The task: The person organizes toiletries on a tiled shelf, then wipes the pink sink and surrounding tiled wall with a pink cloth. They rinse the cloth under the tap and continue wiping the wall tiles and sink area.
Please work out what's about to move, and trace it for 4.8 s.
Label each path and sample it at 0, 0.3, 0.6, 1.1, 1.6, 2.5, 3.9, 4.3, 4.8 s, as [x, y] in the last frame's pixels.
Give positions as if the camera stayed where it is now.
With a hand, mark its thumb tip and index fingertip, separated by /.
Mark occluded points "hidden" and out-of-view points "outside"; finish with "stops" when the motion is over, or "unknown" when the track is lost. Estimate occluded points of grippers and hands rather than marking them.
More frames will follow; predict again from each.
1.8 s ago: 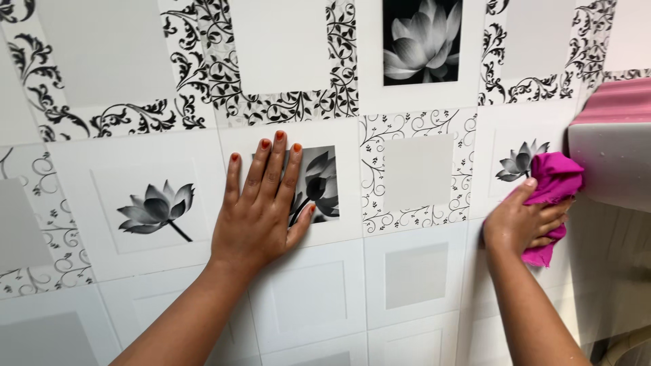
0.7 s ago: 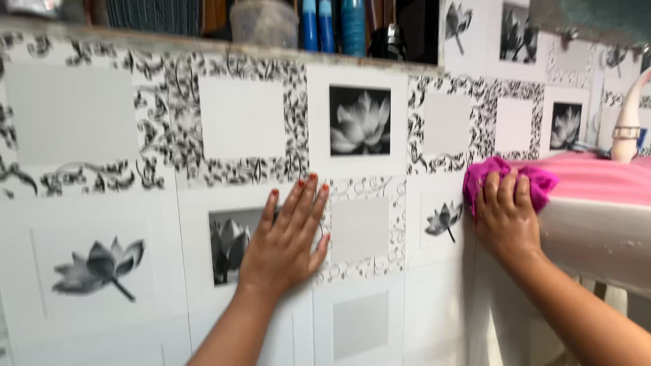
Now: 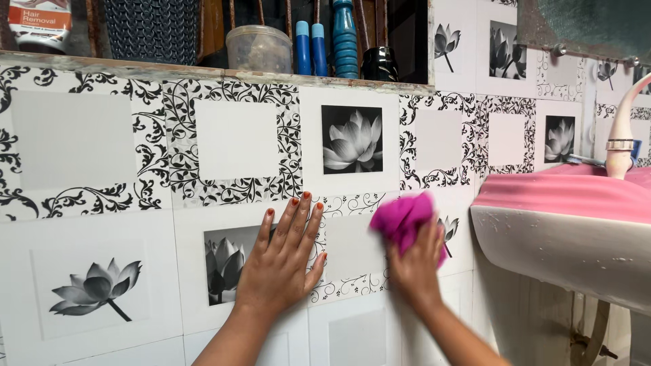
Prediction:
pink cloth: [409, 224] [376, 312] [409, 209] [368, 226] [372, 186] [392, 206] [346, 204] [361, 120] [384, 125]
left hand: [322, 253]/[319, 206] [323, 254]/[317, 205] [323, 253]/[319, 205] [322, 251]/[318, 204] [285, 204]/[271, 151] [286, 183]/[270, 129] [211, 178]/[194, 120] [213, 181]/[191, 123] [205, 181]/[182, 124]
right hand: [391, 245]/[406, 229] [392, 326]/[382, 309] [418, 166]/[431, 140] [367, 198]/[366, 183] [348, 167]/[391, 147] [363, 197]/[402, 169] [325, 215]/[347, 171] [333, 103]/[373, 79] [348, 125]/[374, 81]

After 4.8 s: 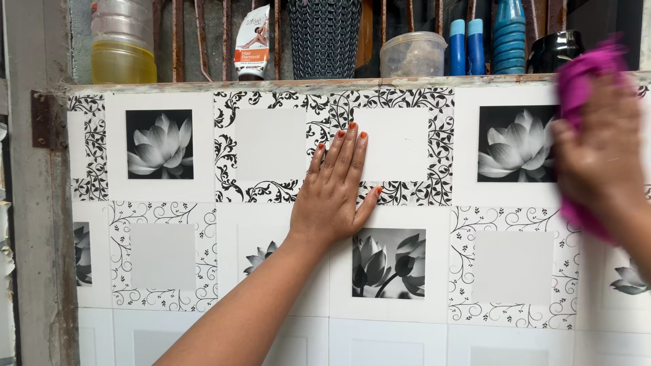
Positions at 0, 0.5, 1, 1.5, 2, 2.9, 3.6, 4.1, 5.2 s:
pink cloth: [590, 127] [432, 147] [296, 164] [330, 149] [108, 216] [499, 232] [513, 245] outside outside
left hand: [373, 188]/[360, 137] [379, 195]/[362, 139] [280, 177]/[252, 121] [180, 187]/[146, 131] [68, 197]/[30, 137] [125, 225]/[100, 166] [429, 276]/[413, 218] [442, 288]/[440, 238] [440, 294]/[437, 243]

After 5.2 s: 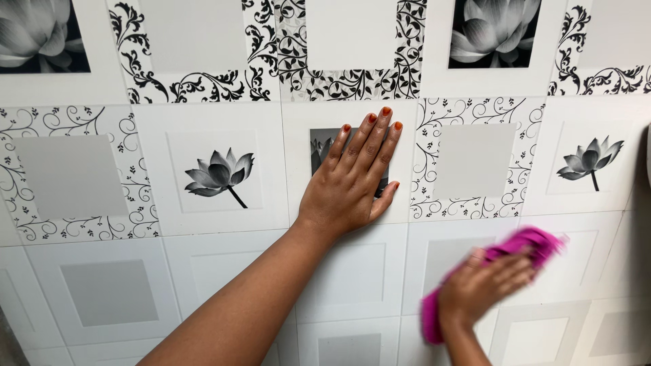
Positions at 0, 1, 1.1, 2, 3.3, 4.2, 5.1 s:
pink cloth: [495, 269] [477, 256] [438, 214] [536, 269] [213, 206] [87, 355] [68, 341]
left hand: [394, 180]/[395, 125] [395, 181]/[396, 129] [393, 180]/[396, 130] [390, 178]/[397, 129] [208, 204]/[173, 139] [5, 290]/outside [16, 308]/outside
right hand: [476, 250]/[524, 253] [457, 236]/[507, 232] [411, 214]/[455, 194] [535, 242]/[577, 257] [168, 262]/[171, 216] outside outside/[35, 358]

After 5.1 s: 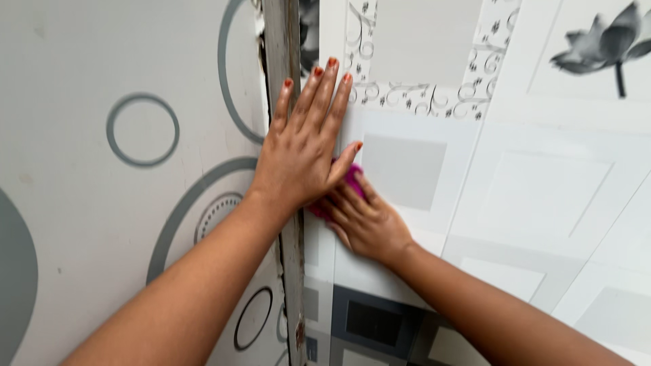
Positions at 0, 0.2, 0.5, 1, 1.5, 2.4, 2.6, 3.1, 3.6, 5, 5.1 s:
pink cloth: [344, 190] [357, 254] [483, 170] outside outside outside outside outside outside outside outside
left hand: [356, 145]/[345, 82] [359, 149]/[351, 85] [365, 152]/[359, 87] [504, 170]/[519, 101] [580, 178]/[615, 115] outside outside outside outside outside outside
right hand: [332, 230]/[321, 196] [360, 282]/[338, 255] [458, 207]/[452, 171] outside outside outside outside outside outside outside outside

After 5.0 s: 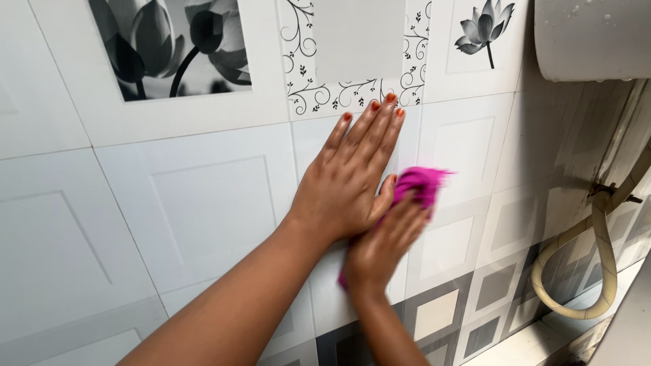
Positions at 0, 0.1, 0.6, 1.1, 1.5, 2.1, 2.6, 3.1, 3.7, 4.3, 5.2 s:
pink cloth: [407, 203] [377, 219] [467, 268] [432, 264] [427, 296] [449, 343] [490, 263] [491, 353] outside outside outside
left hand: [390, 181]/[397, 117] [372, 208]/[380, 146] [324, 266]/[336, 217] [365, 321]/[364, 267] [373, 327]/[374, 276] [373, 319]/[391, 280] [374, 324]/[391, 282] [369, 329]/[387, 287] outside/[352, 340] outside outside
right hand: [374, 220]/[412, 198] [327, 253]/[356, 220] [461, 248]/[487, 253] [420, 259]/[445, 256] [419, 278]/[449, 286] [467, 318]/[478, 328] [488, 259]/[512, 256] [481, 350]/[495, 337] outside outside outside

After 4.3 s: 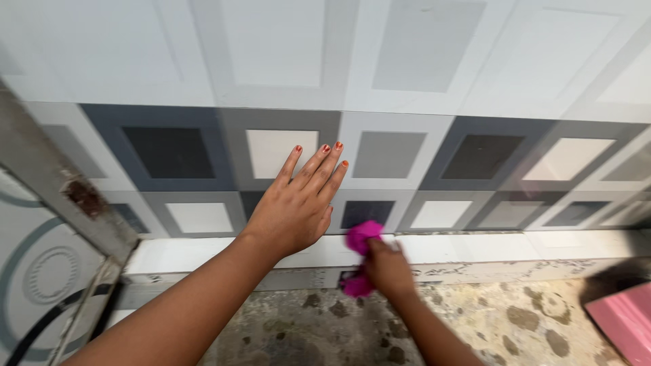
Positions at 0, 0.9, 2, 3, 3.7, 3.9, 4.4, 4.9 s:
pink cloth: [362, 254] [209, 256] [270, 287] outside [171, 172] [253, 214] [182, 65] [164, 178]
left hand: [330, 209]/[345, 164] [184, 199]/[190, 153] [116, 227]/[127, 179] [57, 133]/[17, 43] [68, 143]/[7, 58] [67, 181]/[31, 111] [49, 145]/outside [81, 147]/[25, 73]
right hand: [370, 261]/[376, 251] [184, 272]/[211, 247] [295, 311]/[295, 310] [393, 25]/outside [150, 210]/[135, 187] [259, 241]/[235, 226] [170, 126]/[137, 93] [125, 215]/[117, 196]

